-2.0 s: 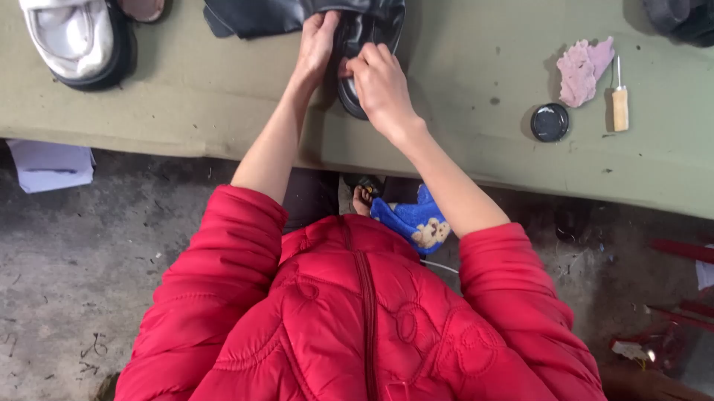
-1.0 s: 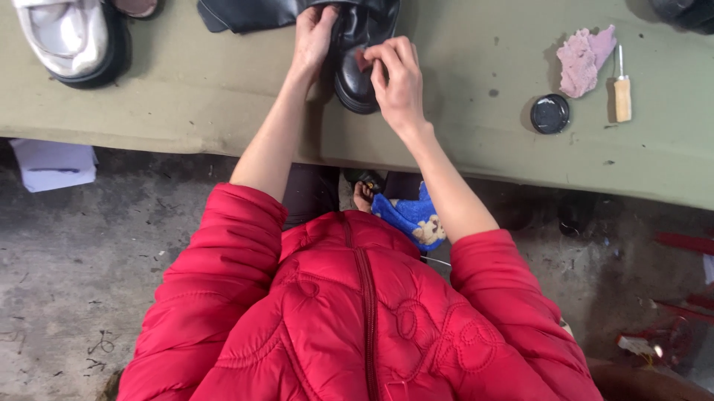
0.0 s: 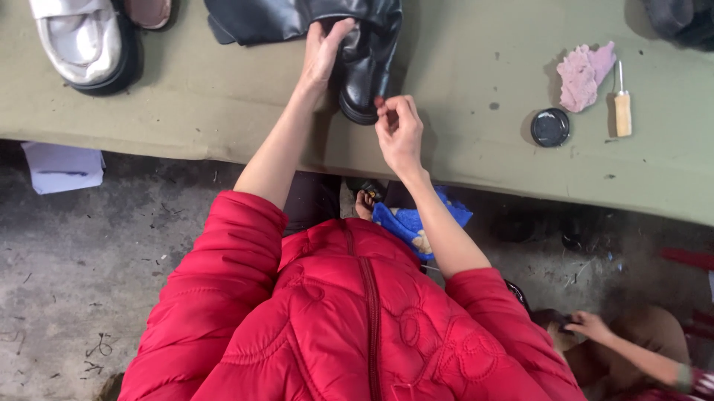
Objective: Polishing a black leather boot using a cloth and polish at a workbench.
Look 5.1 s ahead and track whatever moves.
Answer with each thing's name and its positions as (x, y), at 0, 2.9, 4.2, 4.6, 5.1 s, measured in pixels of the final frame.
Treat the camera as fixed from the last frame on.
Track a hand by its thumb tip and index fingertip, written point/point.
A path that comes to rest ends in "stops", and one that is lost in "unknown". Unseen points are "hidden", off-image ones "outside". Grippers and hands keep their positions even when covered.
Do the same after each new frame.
black leather tall boot: (351, 25) (398, 37) (395, 24) (410, 20) (398, 21)
small reddish-brown polishing cloth: (380, 104) (392, 108) (415, 15) (412, 12) (408, 9)
left hand: (349, 19)/(340, 22) outside (399, 70)/(402, 46) (397, 70)/(396, 42) (394, 67)/(395, 47)
right hand: (386, 117)/(383, 116) (405, 103)/(408, 61) (435, 21)/(418, 16) (481, 5)/(473, 1) (434, 14)/(406, 9)

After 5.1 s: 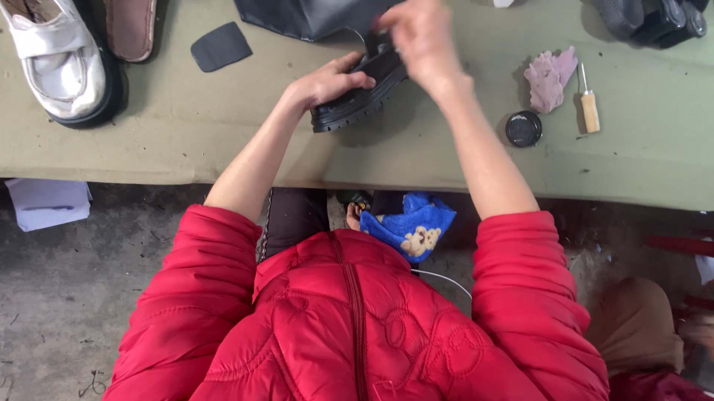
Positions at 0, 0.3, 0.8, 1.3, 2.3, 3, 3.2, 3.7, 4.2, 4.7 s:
black leather tall boot: (370, 36) (369, 28) (364, 19) (363, 20) (362, 34) (369, 36) (369, 32) (364, 49) (364, 50) (369, 42)
small reddish-brown polishing cloth: (379, 25) (426, 11) (428, 23) (430, 48) hidden (458, 71) (467, 54) (551, 104) (529, 125) hidden
left hand: (370, 79)/(371, 60) (373, 66)/(376, 57) (433, 34)/(436, 32) (370, 56)/(381, 43) (321, 102)/(311, 91) (296, 89)/(278, 66) (313, 98)/(291, 75) (313, 102)/(292, 76) (311, 102)/(291, 79) (301, 109)/(293, 81)
right hand: (404, 28)/(377, 24) (440, 12)/(421, 10) (448, 31)/(433, 17) (451, 53)/(437, 45) (453, 57)/(454, 58) (467, 68)/(461, 64) (474, 54)/(466, 57) (554, 108)/(555, 97) (531, 131)/(533, 124) (435, 13)/(436, 24)

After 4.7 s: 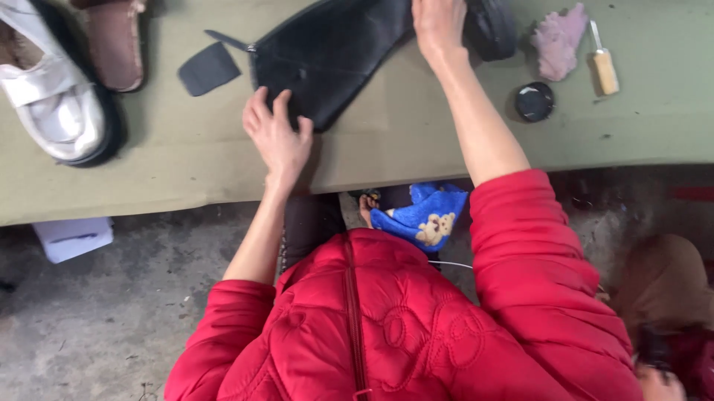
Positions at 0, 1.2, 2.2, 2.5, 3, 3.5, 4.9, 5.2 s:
black leather tall boot: (359, 42) (362, 37) (350, 42) (381, 24) (345, 49) (369, 30) (359, 39) (346, 47)
small reddish-brown polishing cloth: hidden (282, 92) outside (335, 7) outside (289, 28) hidden (355, 1)
left hand: (299, 121)/(287, 94) (292, 126)/(262, 84) (284, 117)/(257, 91) stops
right hand: outside/(426, 10) (297, 98)/(282, 98) (374, 2)/outside (348, 22)/(335, 12) (343, 6)/outside (291, 29)/(285, 23) outside (357, 12)/(352, 4)

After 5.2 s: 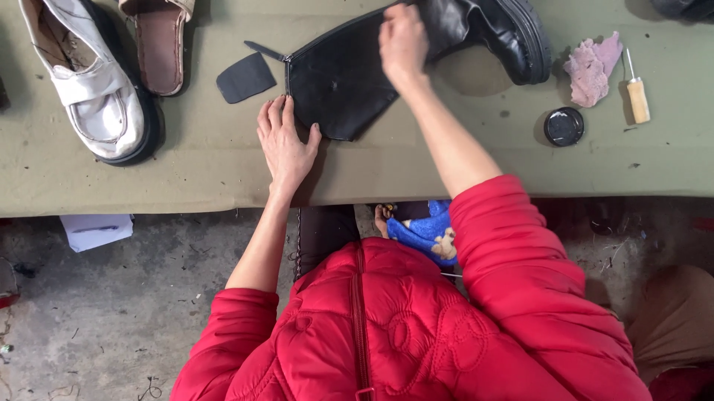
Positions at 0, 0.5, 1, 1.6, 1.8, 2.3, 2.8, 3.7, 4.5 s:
black leather tall boot: (379, 58) (395, 48) (389, 51) (394, 50) (378, 61) (379, 59) (392, 50) (390, 53) (385, 59)
small reddish-brown polishing cloth: (390, 13) (293, 62) (417, 9) (299, 99) (360, 39) (390, 37) (322, 92) (322, 109) (410, 46)
right hand: (391, 24)/(387, 17) (299, 64)/(291, 66) (425, 20)/(422, 15) (304, 107)/(295, 102) (376, 46)/(362, 42) (399, 49)/(392, 43) (341, 97)/(326, 92) (328, 122)/(323, 119) (419, 56)/(408, 57)

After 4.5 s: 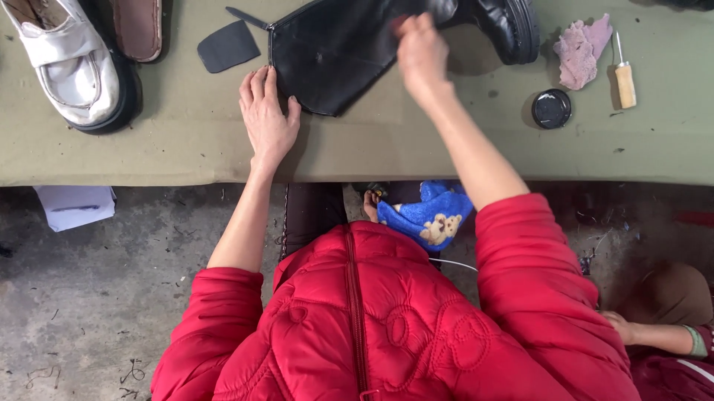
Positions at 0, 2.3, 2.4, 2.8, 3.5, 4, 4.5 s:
black leather tall boot: (374, 36) (395, 18) (391, 13) (389, 16) (392, 14) (386, 20) (384, 22)
small reddish-brown polishing cloth: (400, 25) hidden hidden hidden outside outside (410, 4)

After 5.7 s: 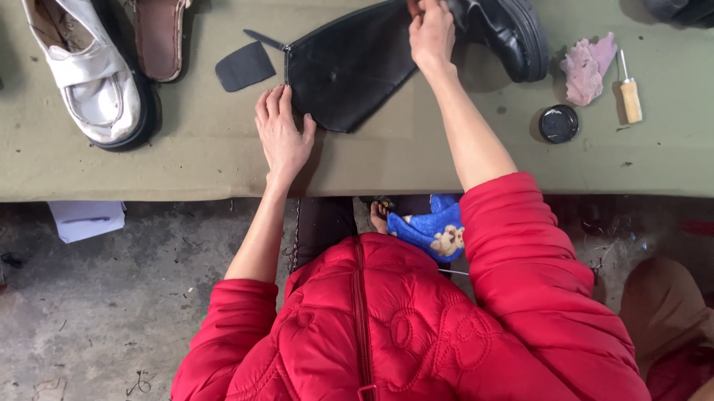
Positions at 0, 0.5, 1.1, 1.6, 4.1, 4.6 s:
black leather tall boot: (385, 47) (394, 43) (385, 44) (396, 44) (398, 32) (400, 43)
small reddish-brown polishing cloth: (414, 7) (307, 86) outside (299, 62) hidden (502, 31)
right hand: (420, 20)/(419, 13) (322, 95)/(310, 90) (419, 3)/(416, 0) (310, 74)/(303, 70) unknown

